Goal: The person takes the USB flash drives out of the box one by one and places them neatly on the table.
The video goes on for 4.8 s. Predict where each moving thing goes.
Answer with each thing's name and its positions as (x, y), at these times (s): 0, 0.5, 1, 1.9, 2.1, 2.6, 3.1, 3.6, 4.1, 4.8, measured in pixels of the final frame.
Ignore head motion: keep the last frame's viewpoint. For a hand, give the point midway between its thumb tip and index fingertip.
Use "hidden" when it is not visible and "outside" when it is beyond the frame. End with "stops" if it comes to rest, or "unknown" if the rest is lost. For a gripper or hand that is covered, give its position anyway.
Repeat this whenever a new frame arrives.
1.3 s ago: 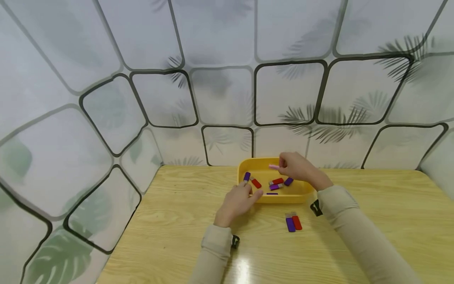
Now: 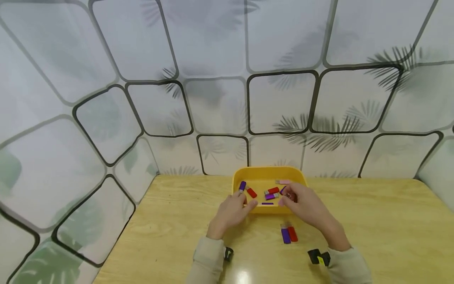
pink USB flash drive: (282, 201) (284, 206) (285, 210) (283, 211) (278, 216) (271, 232) (273, 233) (276, 234) stops
right hand: (279, 199) (280, 201) (279, 200) (278, 210) (273, 220) (269, 238) (269, 237) (271, 237) (267, 225) (269, 190)

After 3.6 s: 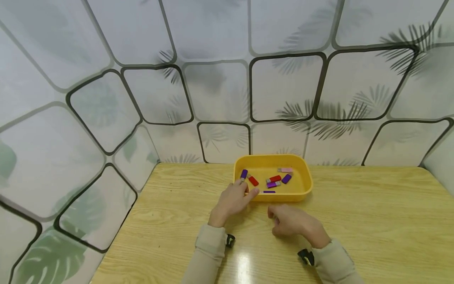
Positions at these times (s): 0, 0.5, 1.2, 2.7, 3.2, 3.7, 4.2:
dark purple USB flash drive: (286, 179) (286, 179) hidden hidden hidden (295, 167) (298, 173)
right hand: (272, 226) (268, 215) (271, 180) (273, 186) (274, 179) (285, 170) (291, 173)

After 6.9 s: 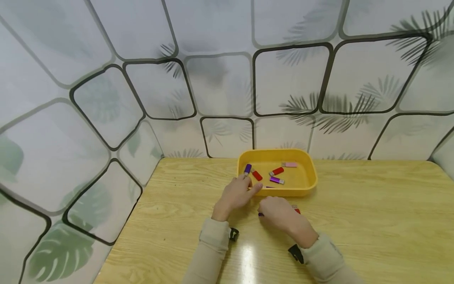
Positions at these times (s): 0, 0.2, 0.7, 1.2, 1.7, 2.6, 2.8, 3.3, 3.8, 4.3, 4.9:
dark purple USB flash drive: (261, 214) (262, 219) (265, 220) (266, 222) (267, 220) (276, 221) stops
right hand: (265, 215) (265, 221) (266, 223) (266, 226) (267, 222) (276, 224) (274, 220) (273, 179) (261, 179) (266, 180) (277, 168)

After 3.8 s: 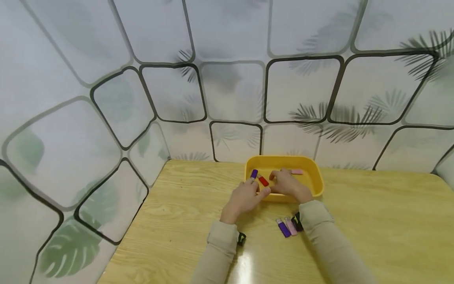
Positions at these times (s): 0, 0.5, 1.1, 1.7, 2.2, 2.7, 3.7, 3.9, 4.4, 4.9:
red USB flash drive: hidden hidden hidden (278, 173) (277, 174) (283, 164) (279, 224) (278, 227) (276, 224) (274, 224)
right hand: (268, 184) (273, 185) (283, 173) (280, 177) (278, 177) (277, 164) (278, 228) (278, 231) (273, 227) (269, 225)

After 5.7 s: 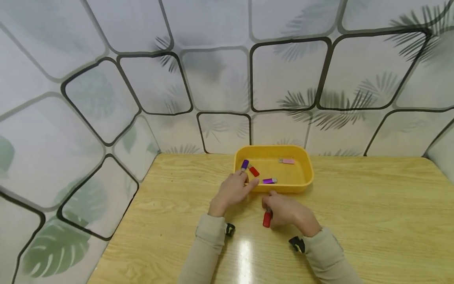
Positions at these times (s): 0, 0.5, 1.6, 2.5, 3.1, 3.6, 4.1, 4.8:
red USB flash drive: (253, 170) (253, 170) hidden (256, 195) hidden hidden hidden (262, 217)
right hand: (267, 218) (258, 198) (254, 171) (249, 186) (256, 211) (259, 215) stops

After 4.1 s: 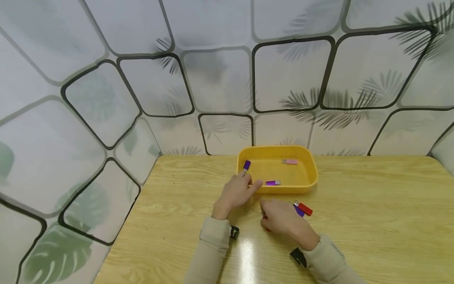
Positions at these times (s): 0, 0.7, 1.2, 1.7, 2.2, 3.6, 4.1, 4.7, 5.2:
right hand: (264, 219) (264, 220) (265, 219) (264, 219) (264, 219) (261, 179) (260, 181) (263, 178) (265, 178)

